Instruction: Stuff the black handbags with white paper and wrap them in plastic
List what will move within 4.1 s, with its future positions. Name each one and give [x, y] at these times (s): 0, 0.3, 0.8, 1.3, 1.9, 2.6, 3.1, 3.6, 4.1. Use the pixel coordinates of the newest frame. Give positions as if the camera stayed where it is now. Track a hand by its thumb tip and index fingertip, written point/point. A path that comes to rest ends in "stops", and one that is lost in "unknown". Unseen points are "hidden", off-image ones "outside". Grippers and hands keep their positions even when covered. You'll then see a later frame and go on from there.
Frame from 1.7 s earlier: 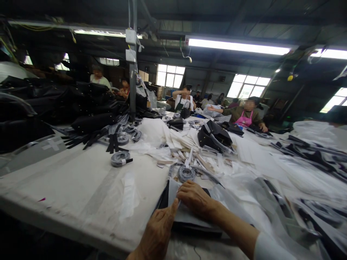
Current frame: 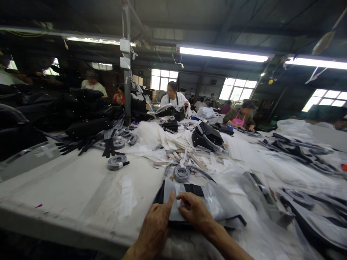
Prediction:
clear plastic strip: [179, 194] [180, 196] [180, 200] [180, 197] [180, 200] [180, 201] [179, 204] [179, 208] [178, 201]
left hand: [160, 225]/[173, 195] [163, 219]/[180, 202] [162, 224]/[178, 214] [165, 220]/[180, 208] [166, 220]/[180, 211] [172, 222]/[180, 213] [174, 227]/[184, 222] [173, 230]/[184, 225] [177, 225]/[181, 220]
right hand: [184, 208]/[176, 200] [183, 219]/[176, 217] [188, 200]/[178, 197] unknown

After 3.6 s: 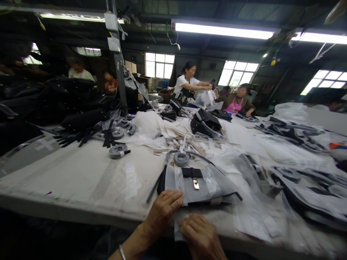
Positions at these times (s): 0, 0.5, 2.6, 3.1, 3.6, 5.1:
clear plastic strip: [179, 188] [178, 182] hidden hidden [179, 181] [178, 180]
right hand: [187, 229]/[180, 234] [184, 194]/[183, 197] [273, 175]/[277, 183] unknown

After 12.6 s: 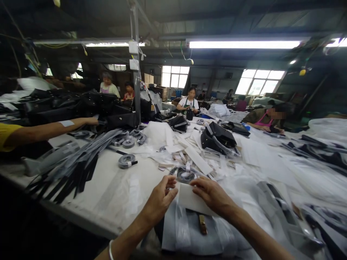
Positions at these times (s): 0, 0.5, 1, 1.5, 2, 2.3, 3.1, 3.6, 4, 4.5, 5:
clear plastic strip: [182, 227] [182, 227] [182, 226] [183, 218] [181, 221] [181, 222] [184, 231] stops
white foam pad: [195, 199] [202, 208] [201, 209] [195, 212] [191, 213] [188, 215] [197, 213] [197, 209] [196, 213] [191, 218] [192, 218]
left hand: [176, 189]/[176, 181] [178, 207]/[174, 201] [183, 208]/[180, 211] [180, 217]/[184, 210] [185, 209]/[179, 205] [180, 209]/[177, 206] [205, 206]/[205, 205] [202, 193]/[196, 197] [200, 203]/[193, 202] [204, 213]/[201, 210] [206, 212]/[205, 209]
right hand: [195, 188]/[189, 186] [197, 203]/[196, 200] [194, 207]/[193, 200] [188, 206]/[189, 202] [184, 203]/[185, 203] [183, 204]/[185, 204] [220, 203]/[221, 204] [214, 215]/[214, 202] [215, 211]/[213, 198] [219, 211]/[215, 200] [225, 228]/[223, 221]

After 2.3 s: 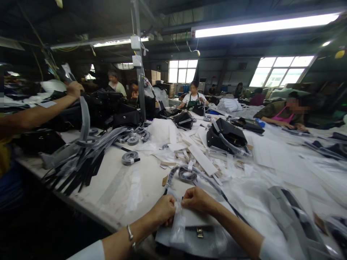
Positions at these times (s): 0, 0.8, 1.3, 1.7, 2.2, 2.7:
clear plastic strip: [178, 225] [178, 237] stops
white foam pad: [187, 217] [196, 216] [196, 213] [194, 216] [190, 221] [191, 220]
left hand: [178, 210]/[176, 207] [205, 210]/[205, 208] [201, 197]/[195, 199] [200, 206]/[193, 205] [204, 217]/[201, 213] [207, 215]/[206, 213]
right hand: [183, 206]/[185, 205] [223, 208]/[224, 209] [216, 220]/[216, 205] [217, 216]/[216, 201] [220, 217]/[218, 204] [228, 234]/[226, 227]

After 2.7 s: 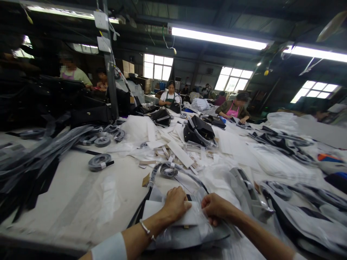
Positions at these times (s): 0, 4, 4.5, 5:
black handbag with gold clasp: [202, 129] [200, 124] [196, 130] [185, 153]
right hand: [204, 216]/[202, 211] [201, 140]/[201, 139] unknown

